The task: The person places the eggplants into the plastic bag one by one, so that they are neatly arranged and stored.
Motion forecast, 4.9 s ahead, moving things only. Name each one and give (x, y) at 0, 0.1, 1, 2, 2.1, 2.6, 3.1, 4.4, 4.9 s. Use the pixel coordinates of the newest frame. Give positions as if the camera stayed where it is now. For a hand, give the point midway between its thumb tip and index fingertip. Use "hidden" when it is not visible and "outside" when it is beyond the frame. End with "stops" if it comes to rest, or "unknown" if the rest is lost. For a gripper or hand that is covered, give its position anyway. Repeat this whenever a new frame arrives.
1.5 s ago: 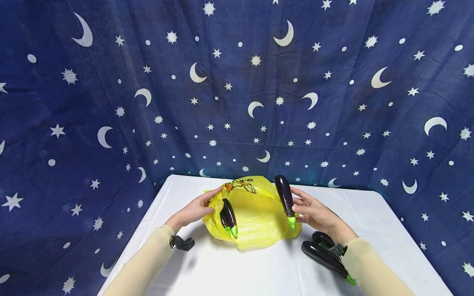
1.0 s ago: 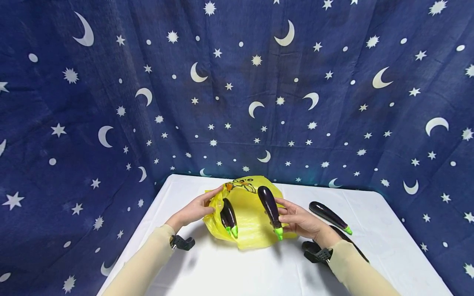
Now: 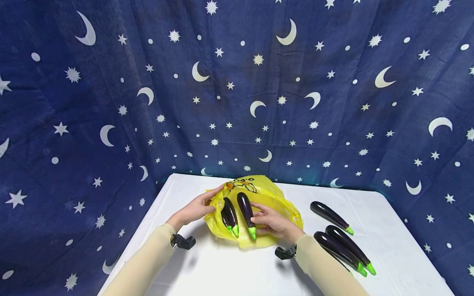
right hand: (251, 212) (250, 212) (245, 209) (244, 213) (244, 214) (247, 213) (247, 215) (266, 206) (285, 195)

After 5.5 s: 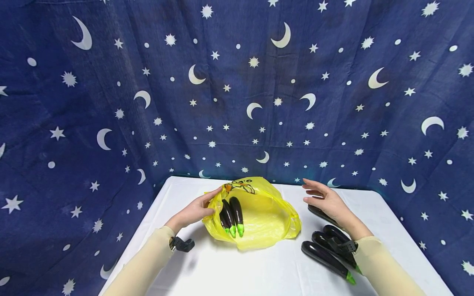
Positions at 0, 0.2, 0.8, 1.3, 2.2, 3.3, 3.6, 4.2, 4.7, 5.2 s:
dark purple eggplant with green stem: (325, 217) (325, 217) (325, 217) (325, 217) (325, 217) (325, 217) (328, 215) (329, 215) (329, 208) (328, 199)
right hand: (306, 189) (310, 190) (321, 197) (324, 204) (331, 212) (333, 214) (334, 214) (333, 215) (334, 208) (332, 199)

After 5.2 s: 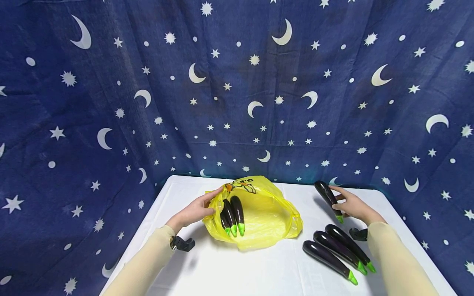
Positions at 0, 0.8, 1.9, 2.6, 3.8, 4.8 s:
dark purple eggplant with green stem: (330, 199) (320, 193) (304, 190) (293, 193) (269, 210) (252, 220)
right hand: (334, 198) (325, 192) (310, 190) (299, 192) (274, 208) (256, 217)

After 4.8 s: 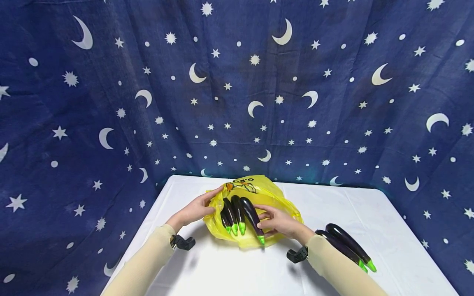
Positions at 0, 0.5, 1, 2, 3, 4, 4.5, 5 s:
dark purple eggplant with green stem: (253, 219) (249, 213) stops
right hand: (257, 217) (253, 211) (253, 208) (250, 208) (250, 211) (251, 215) (258, 219) (273, 213)

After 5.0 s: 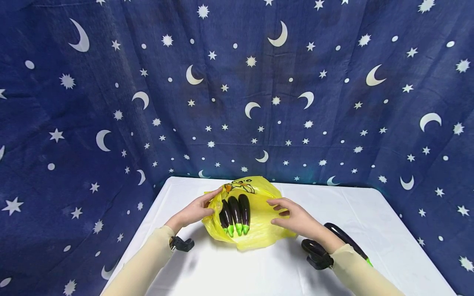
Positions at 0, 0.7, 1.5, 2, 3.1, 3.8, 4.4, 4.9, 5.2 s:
right hand: (271, 213) (302, 203) (325, 211) (336, 220) (349, 237) stops

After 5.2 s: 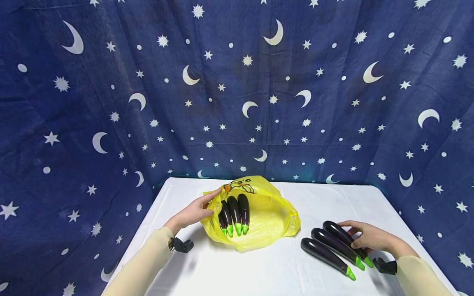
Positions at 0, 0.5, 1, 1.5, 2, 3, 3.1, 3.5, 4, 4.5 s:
dark purple eggplant with green stem: (347, 242) (348, 239) (348, 230) (342, 219) (332, 212) (318, 207) (316, 207) (307, 208) (292, 211) (277, 214)
right hand: (348, 237) (350, 235) (350, 226) (346, 216) (338, 210) (325, 206) (322, 205) (313, 205) (297, 206) (282, 210)

